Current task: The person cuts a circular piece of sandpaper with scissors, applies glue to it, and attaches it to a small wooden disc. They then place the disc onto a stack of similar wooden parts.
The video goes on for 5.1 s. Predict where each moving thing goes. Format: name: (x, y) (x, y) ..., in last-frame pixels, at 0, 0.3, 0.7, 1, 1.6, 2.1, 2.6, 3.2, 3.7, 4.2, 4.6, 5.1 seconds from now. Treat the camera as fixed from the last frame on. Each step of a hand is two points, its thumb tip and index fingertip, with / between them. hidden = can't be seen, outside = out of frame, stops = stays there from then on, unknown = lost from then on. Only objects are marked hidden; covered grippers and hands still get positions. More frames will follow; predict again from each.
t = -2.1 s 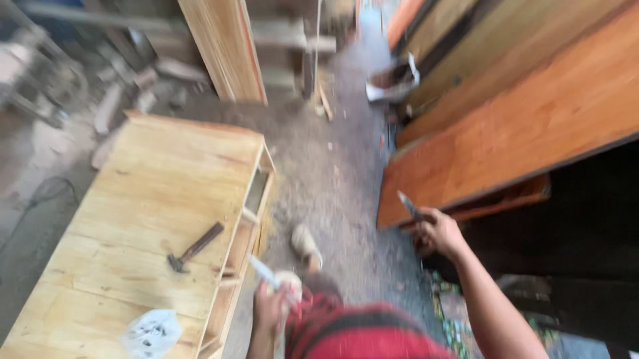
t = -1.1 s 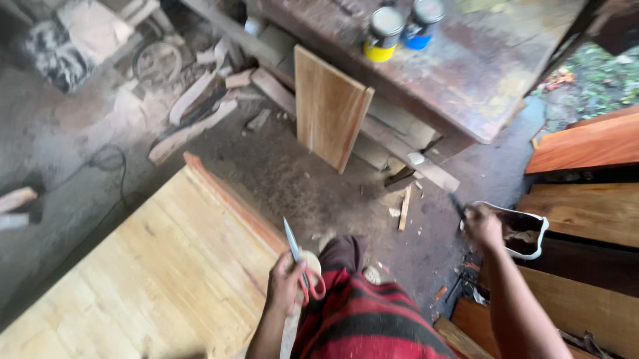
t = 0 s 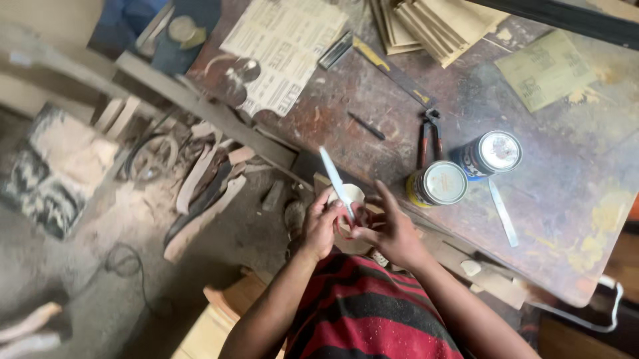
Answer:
red-handled scissors: (342, 195) (333, 166) (351, 142) (351, 131) (351, 131) (351, 131) (351, 131) (351, 131) (351, 131) (358, 146) (310, 141) (292, 123)
round sanding disc pad: (348, 199) (312, 161) (293, 119) (291, 103) (303, 117) (334, 139) (313, 128) (277, 132) (269, 136) (266, 141) (274, 139) (272, 139)
large printed sandpaper sheet: (283, 48) (283, 48) (283, 48) (277, 44) (280, 45) (289, 77) (285, 104) (281, 97) (287, 100) (283, 101) (288, 99) (289, 101)
left hand: (340, 201)/(342, 186) (308, 158)/(314, 145) (288, 113)/(290, 101) (251, 96)/(249, 88) (236, 101)/(244, 64) (259, 122)/(265, 94) (270, 135)/(282, 128) (258, 136)/(282, 129) (264, 140)/(276, 123) (257, 133)/(273, 127) (261, 124)/(280, 127) (261, 125)/(281, 128)
right hand: (360, 235)/(383, 185) (330, 184)/(340, 161) (342, 154)/(363, 145) (284, 126)/(295, 99) (299, 129)/(308, 112) (330, 140)/(344, 135) (314, 128)/(329, 121) (280, 136)/(306, 121) (338, 140)/(356, 132) (345, 165)/(367, 148) (288, 151)/(319, 127) (282, 144)/(303, 124)

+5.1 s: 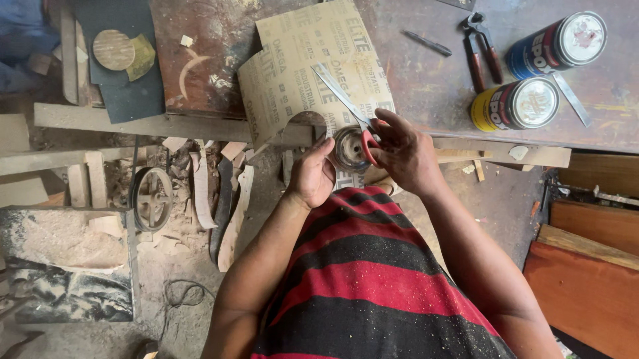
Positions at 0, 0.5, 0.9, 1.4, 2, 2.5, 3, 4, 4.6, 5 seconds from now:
red-handled scissors: (354, 113) (354, 114) (357, 116) (469, 123) (395, 167) (390, 163) stops
round sanding disc pad: (351, 148) (352, 150) (353, 151) (357, 127) (367, 119) (368, 126) (369, 127) (370, 134) (370, 142) (366, 143)
large printed sandpaper sheet: (316, 80) (319, 84) (322, 87) (327, 70) (361, 58) (366, 62) (366, 61) (373, 70) (376, 77) (369, 79)
left hand: (331, 138)/(352, 129) (331, 140)/(351, 131) (332, 140)/(352, 131) (351, 133)/(353, 109) (360, 126)/(364, 101) (359, 136)/(357, 106) (360, 136)/(360, 108) (362, 143)/(361, 113) (364, 153)/(364, 113) (362, 151)/(359, 118)
right hand: (370, 149)/(378, 112) (371, 151)/(377, 114) (372, 153)/(379, 116) (431, 166)/(457, 116) (395, 203)/(390, 154) (387, 197)/(381, 151) (386, 197)/(382, 152) (390, 197)/(386, 155) (408, 203)/(384, 158) (400, 197)/(378, 161)

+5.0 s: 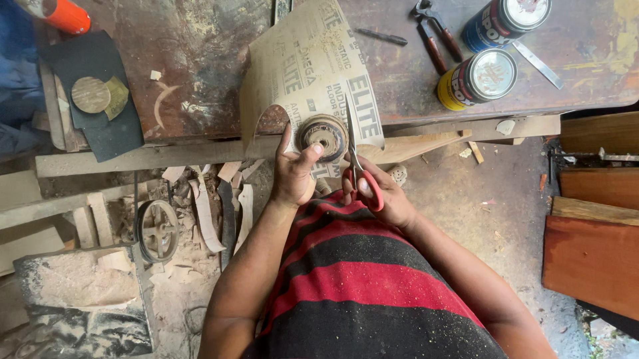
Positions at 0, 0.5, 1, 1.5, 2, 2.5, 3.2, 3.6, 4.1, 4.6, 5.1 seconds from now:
red-handled scissors: (354, 158) (349, 156) (352, 156) (352, 157) (350, 158) (351, 162) (349, 163) (346, 162) (347, 159) (343, 154) (341, 158)
round sanding disc pad: (323, 139) (318, 136) (319, 137) (321, 138) (318, 143) (314, 147) (310, 153) (309, 155) (307, 145) stops
large printed sandpaper sheet: (312, 78) (305, 74) (299, 78) (302, 77) (310, 78) (309, 80) (304, 87) (303, 85) (296, 79) (284, 76) (285, 77)
left hand: (318, 147)/(312, 116) (314, 143)/(309, 113) (318, 139)/(311, 114) (320, 141)/(313, 115) (316, 147)/(309, 118) (312, 151)/(307, 118) (308, 157)/(302, 127) (308, 159)/(305, 129) (306, 150)/(294, 123) (317, 143)/(308, 121) (315, 147)/(309, 127)
right hand: (363, 184)/(342, 154) (351, 182)/(342, 148) (351, 184)/(343, 150) (354, 182)/(342, 154) (351, 190)/(342, 154) (355, 190)/(344, 159) (358, 190)/(348, 175) (356, 189)/(343, 168) (359, 185)/(353, 153) (350, 174)/(376, 126) (351, 183)/(352, 138)

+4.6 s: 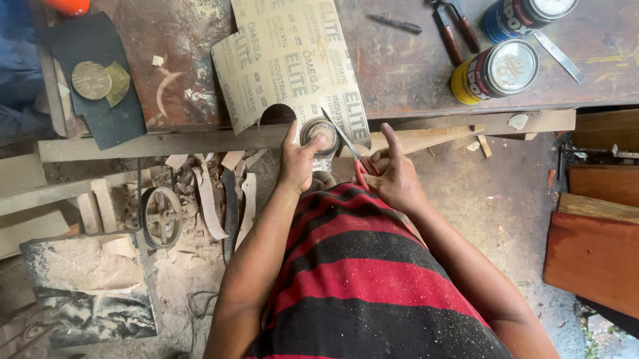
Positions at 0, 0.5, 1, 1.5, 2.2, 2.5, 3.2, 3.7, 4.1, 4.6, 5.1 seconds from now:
red-handled scissors: (351, 150) (349, 152) (337, 157) (335, 152) (344, 159) (350, 169) (344, 172) (333, 170) (330, 173) (335, 173) (337, 176)
round sanding disc pad: (319, 137) (319, 139) (305, 145) (303, 142) (311, 145) (302, 140) (295, 162) (298, 165) (296, 168) (300, 167) (303, 169)
large printed sandpaper sheet: (292, 65) (292, 66) (281, 69) (273, 71) (279, 72) (268, 73) (286, 79) (295, 86) (293, 91) (297, 92) (301, 92)
left hand: (324, 137)/(315, 114) (322, 141)/(316, 119) (308, 147)/(302, 124) (303, 142)/(298, 121) (307, 144)/(305, 124) (299, 142)/(295, 120) (295, 162)/(295, 141) (296, 163)/(298, 142) (294, 167)/(294, 147) (299, 170)/(299, 148) (301, 171)/(303, 152)
right hand: (358, 170)/(386, 121) (358, 179)/(361, 132) (352, 184)/(351, 136) (349, 178)/(352, 139) (356, 188)/(362, 138) (372, 209)/(360, 153) (362, 183)/(341, 161) (341, 192)/(328, 154) (340, 190)/(333, 165) (347, 192)/(337, 166) (349, 195)/(342, 168)

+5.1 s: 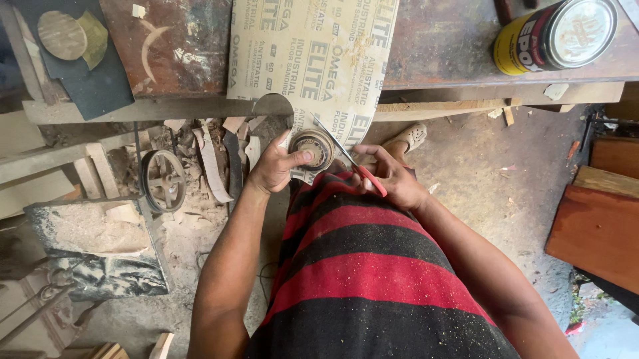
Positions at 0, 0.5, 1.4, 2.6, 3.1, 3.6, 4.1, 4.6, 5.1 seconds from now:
red-handled scissors: (350, 160) (353, 159) (353, 157) (344, 156) (342, 159) (341, 159) (344, 157) (343, 156) (340, 145)
round sanding disc pad: (312, 152) (312, 151) (313, 154) (311, 159) (308, 160) (306, 158) (307, 156) (305, 155) (299, 146)
large printed sandpaper sheet: (312, 58) (319, 57) (329, 57) (336, 57) (331, 59) (332, 58) (332, 56) (334, 54) (328, 45)
left hand: (309, 154)/(313, 130) (309, 155)/(314, 129) (312, 160)/(319, 135) (308, 163)/(316, 138) (306, 164)/(315, 142) (305, 163)/(314, 139) (305, 162)/(315, 137) (303, 161)/(314, 138) (296, 150)/(307, 123)
right hand: (363, 183)/(356, 150) (366, 181)/(360, 146) (372, 180)/(360, 146) (357, 173)/(339, 156) (350, 181)/(339, 157) (353, 179)/(341, 144) (356, 176)/(345, 136) (356, 177)/(346, 129) (352, 165)/(342, 110)

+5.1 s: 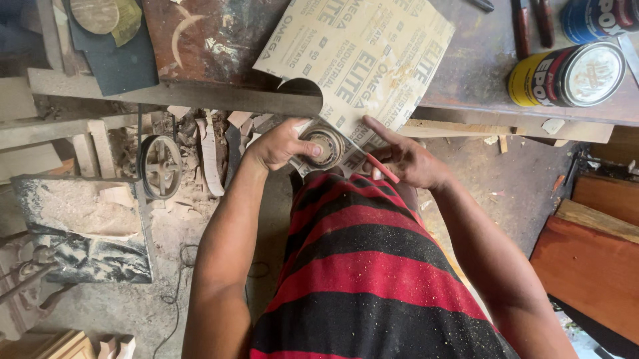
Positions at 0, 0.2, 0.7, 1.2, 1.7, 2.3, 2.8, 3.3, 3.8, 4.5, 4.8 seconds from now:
red-handled scissors: (361, 152) (357, 140) (341, 90) (361, 88) (480, 81) (514, 157) (514, 167) (507, 163) stops
round sanding disc pad: (321, 148) (318, 138) (299, 103) (344, 114) (434, 116) (454, 124) (482, 135) (481, 137) (485, 141) (482, 138) (473, 137)
large printed sandpaper sheet: (356, 55) (360, 44) outside stops
small round sandpaper piece: hidden hidden (292, 101) (339, 110) (427, 111) (449, 119) (473, 130) (472, 132) (476, 136) (473, 135) (463, 132)
left hand: (319, 151)/(331, 127) (319, 145)/(333, 124) (298, 111)/(314, 89) (348, 125)/(351, 72) (418, 135)/(429, 109) (441, 130)/(443, 106) (472, 141)/(473, 114) (473, 142)/(473, 116) (475, 145)/(477, 123) (477, 143)/(476, 116) (466, 139)/(465, 123)
right hand: (372, 172)/(366, 119) (370, 165)/(368, 101) (354, 110)/(364, 52) (360, 111)/(395, 46) (456, 125)/(499, 71) (495, 217)/(519, 125) (497, 225)/(525, 130) (488, 219)/(518, 131) (490, 220)/(525, 129) (494, 212)/(526, 125) (484, 216)/(527, 124)

